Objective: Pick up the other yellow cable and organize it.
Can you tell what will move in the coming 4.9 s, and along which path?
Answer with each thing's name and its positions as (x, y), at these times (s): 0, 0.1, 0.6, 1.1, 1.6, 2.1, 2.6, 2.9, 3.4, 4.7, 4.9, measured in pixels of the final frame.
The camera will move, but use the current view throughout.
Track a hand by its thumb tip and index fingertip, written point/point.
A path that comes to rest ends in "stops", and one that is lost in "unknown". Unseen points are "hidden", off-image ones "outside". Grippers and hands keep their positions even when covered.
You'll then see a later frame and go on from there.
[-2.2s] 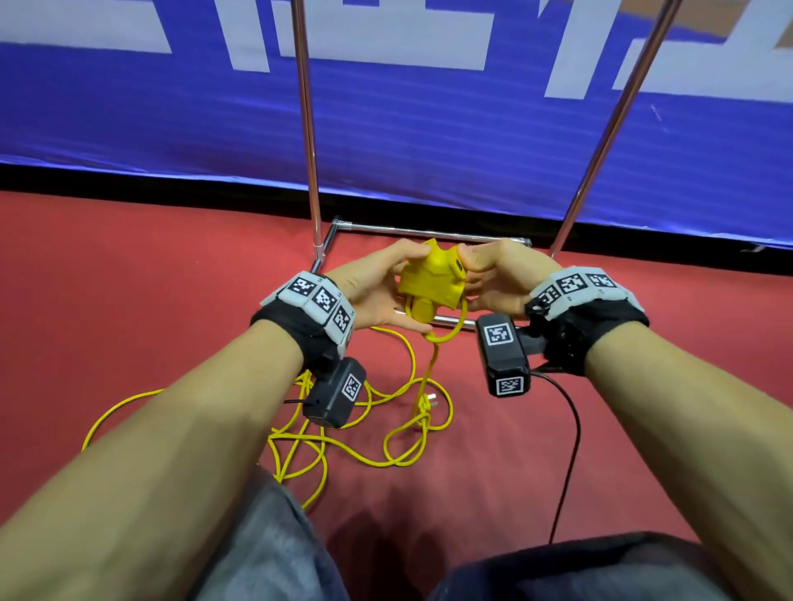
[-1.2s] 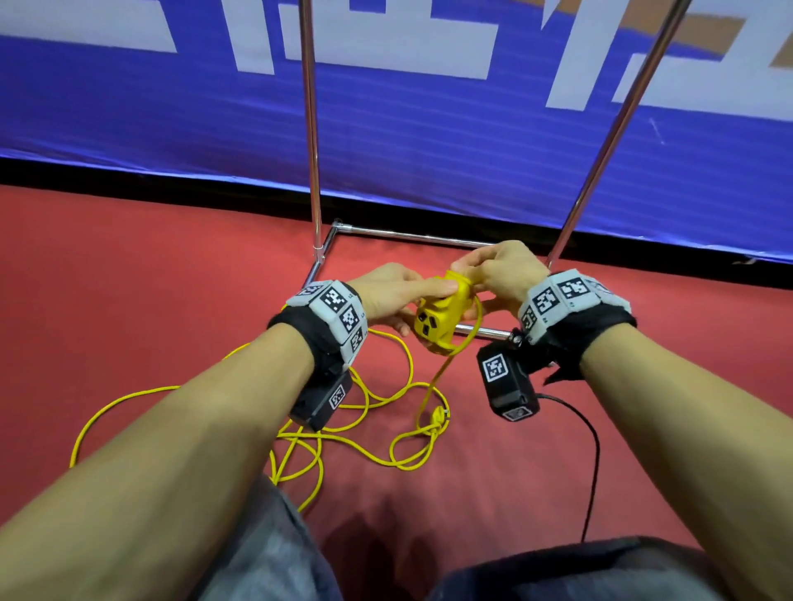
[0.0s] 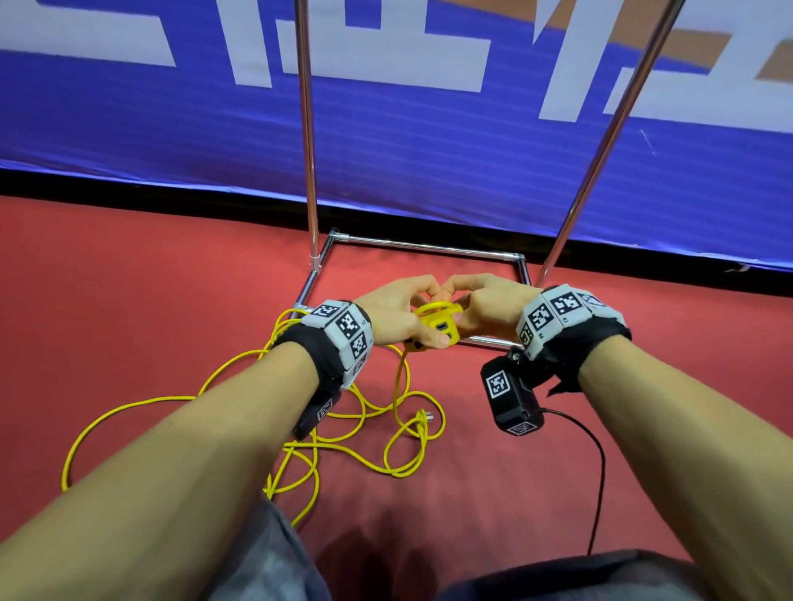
yellow extension cable: (436, 327) (433, 326) (419, 326) (417, 321) (438, 314) (412, 286) (393, 295) (380, 270) (392, 310) (314, 406) (330, 410)
left hand: (456, 340)/(440, 312) (454, 334)/(434, 310) (447, 304)/(439, 311) (428, 296)/(421, 295) (454, 297)/(441, 314) (401, 236)/(411, 261) (386, 242)/(397, 266) (355, 230)/(385, 245) (401, 269)/(397, 289) (322, 316)/(329, 318) (318, 309)/(332, 304)
right hand: (456, 326)/(433, 309) (454, 323)/(435, 310) (442, 304)/(426, 302) (430, 272)/(429, 300) (445, 277)/(442, 263) (436, 288)/(426, 288) (433, 300)/(430, 275) (437, 312)/(425, 309) (430, 303)/(420, 305) (393, 351)/(386, 340) (420, 357)/(409, 336)

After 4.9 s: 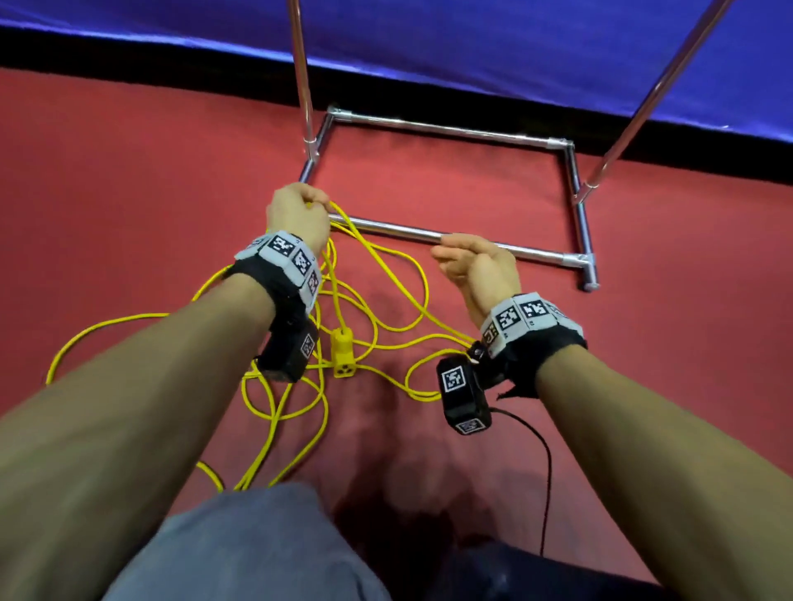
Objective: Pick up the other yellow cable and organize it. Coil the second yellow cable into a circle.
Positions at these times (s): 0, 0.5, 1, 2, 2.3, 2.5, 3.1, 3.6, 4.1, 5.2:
yellow extension cable: (337, 341) (310, 303) (313, 310) (403, 250) (455, 216) (444, 234) (508, 219) (484, 220) (520, 248) (458, 281)
left hand: (314, 211)/(333, 204) (426, 354)/(434, 377) (434, 391)/(431, 366) (483, 82)/(464, 133) outside/(509, 14) outside/(512, 65) (579, 89)/(564, 98) (471, 101)/(486, 137) (433, 110)/(433, 162) (475, 135)/(481, 156)
right hand: (451, 277)/(438, 249) (461, 387)/(469, 385) (433, 362)/(458, 355) (534, 117)/(531, 164) outside (714, 17)/(699, 38) (589, 110)/(594, 79) (599, 86)/(601, 83) (561, 143)/(557, 161) (617, 109)/(597, 151)

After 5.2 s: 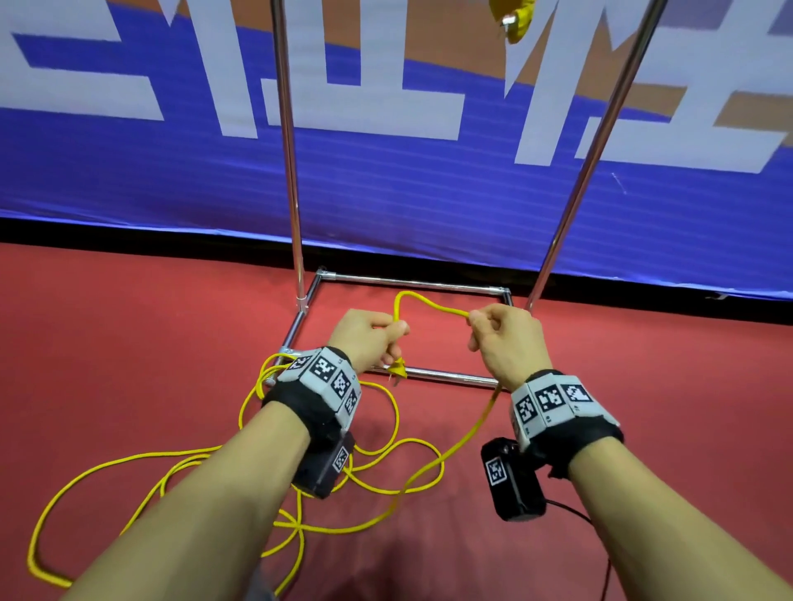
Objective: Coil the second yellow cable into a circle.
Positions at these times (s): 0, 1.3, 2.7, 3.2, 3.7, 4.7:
yellow extension cable: (396, 415) (387, 437) (388, 443) (391, 440) (384, 451) (399, 414)
left hand: (401, 321)/(407, 331) (315, 281)/(324, 288) (415, 295)/(424, 327) (391, 277)/(406, 298) (369, 268)/(377, 277) (421, 302)/(424, 321)
right hand: (475, 310)/(469, 332) (446, 365)/(489, 385) (427, 323)/(423, 346) (428, 343)/(428, 366) (443, 366)/(438, 389) (423, 349)/(421, 378)

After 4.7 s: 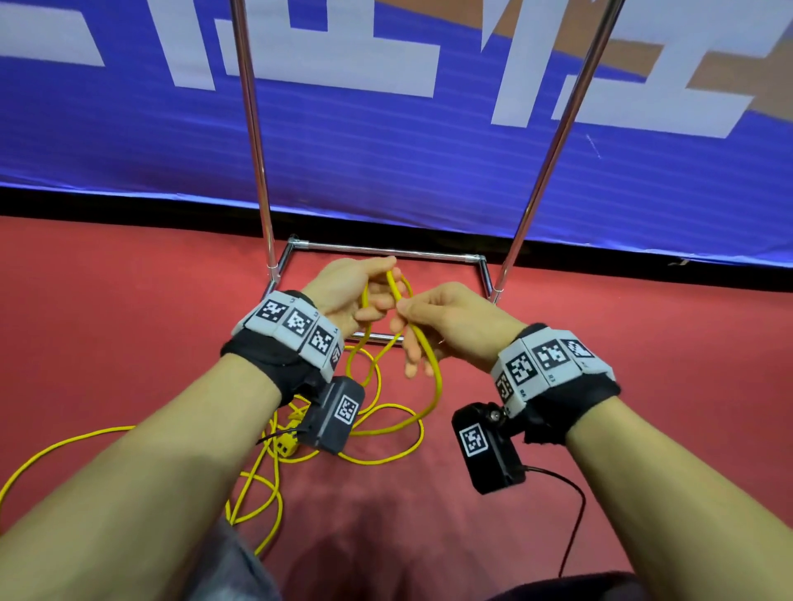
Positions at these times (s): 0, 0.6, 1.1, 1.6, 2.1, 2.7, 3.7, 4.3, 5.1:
yellow extension cable: (372, 372) (372, 357) (373, 394) (409, 382) (387, 400) (376, 307) (402, 355) (385, 351) (375, 323)
left hand: (394, 259)/(397, 278) (342, 219)/(347, 233) (351, 225)/(350, 248) (438, 246)/(436, 282) (372, 232)/(384, 248) (371, 235)/(379, 247) (412, 250)/(422, 278) (418, 269)/(420, 293) (369, 225)/(394, 246)
right hand: (395, 306)/(394, 335) (435, 347)/(462, 359) (489, 295)/(523, 314) (444, 268)/(451, 290) (440, 305)/(445, 338) (434, 305)/(436, 333) (437, 297)/(434, 326) (428, 300)/(424, 326) (416, 302)/(414, 338)

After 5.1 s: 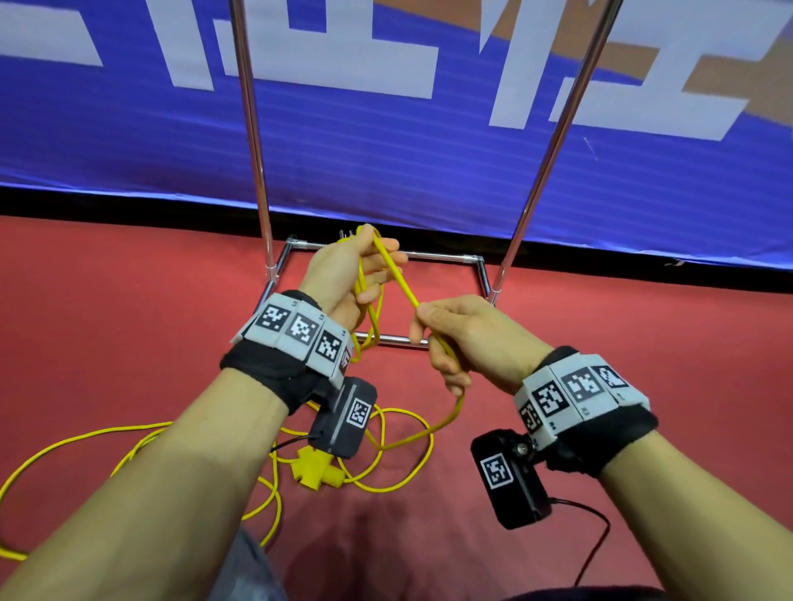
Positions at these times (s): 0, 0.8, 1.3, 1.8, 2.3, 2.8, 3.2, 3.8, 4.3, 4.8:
yellow extension cable: (374, 325) (336, 313) (424, 323) (391, 315) (398, 317) (407, 352) (374, 330) (372, 329) (386, 332) (368, 330)
left hand: (369, 228)/(393, 249) (317, 203)/(327, 221) (436, 246)/(432, 284) (391, 240)/(398, 257) (395, 246)/(398, 259) (435, 268)/(430, 293) (385, 245)/(392, 268) (370, 239)/(372, 252) (390, 249)/(397, 266) (372, 232)/(386, 255)
right hand: (415, 304)/(413, 340) (467, 324)/(500, 335) (443, 274)/(429, 284) (423, 316)/(419, 338) (423, 306)/(425, 335) (430, 276)/(424, 307) (444, 321)/(443, 347) (442, 328)/(443, 359) (409, 300)/(406, 331) (411, 309)/(408, 339)

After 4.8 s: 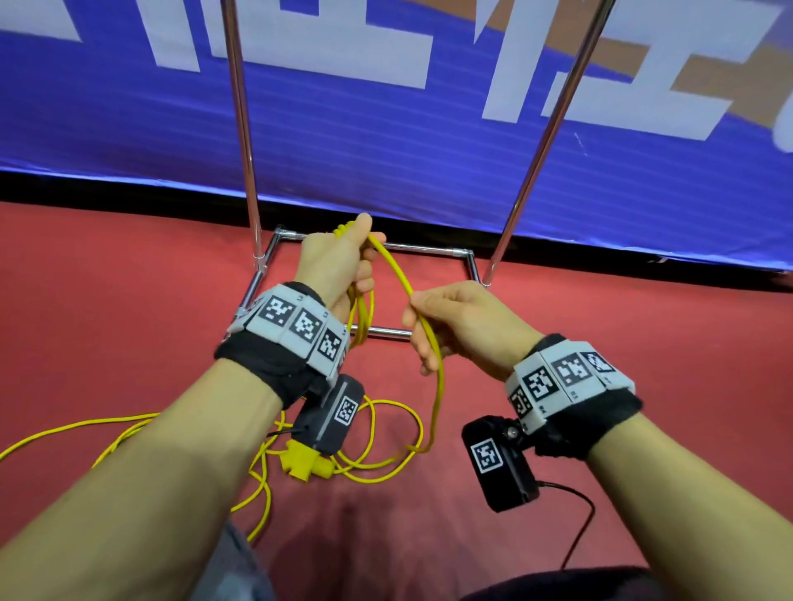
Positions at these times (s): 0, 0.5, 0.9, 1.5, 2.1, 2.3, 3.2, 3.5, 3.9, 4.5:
yellow extension cable: (363, 317) (388, 300) (355, 304) (425, 323) (355, 296) (372, 325) (380, 330) (367, 321) (376, 339) (385, 341)
left hand: (367, 218)/(382, 242) (372, 217)/(381, 236) (342, 199)/(343, 215) (431, 234)/(435, 264) (363, 208)/(370, 228) (403, 220)/(405, 255) (407, 244)/(408, 264) (371, 228)/(378, 246) (408, 249)/(409, 265) (417, 251)/(417, 267)
right hand: (408, 296)/(404, 326) (395, 314)/(405, 347) (442, 314)/(459, 330) (448, 259)/(427, 251) (424, 300)/(425, 319) (420, 256)/(414, 279) (418, 266)/(412, 296) (412, 317)/(412, 328) (401, 282)/(402, 321) (415, 278)/(406, 311)

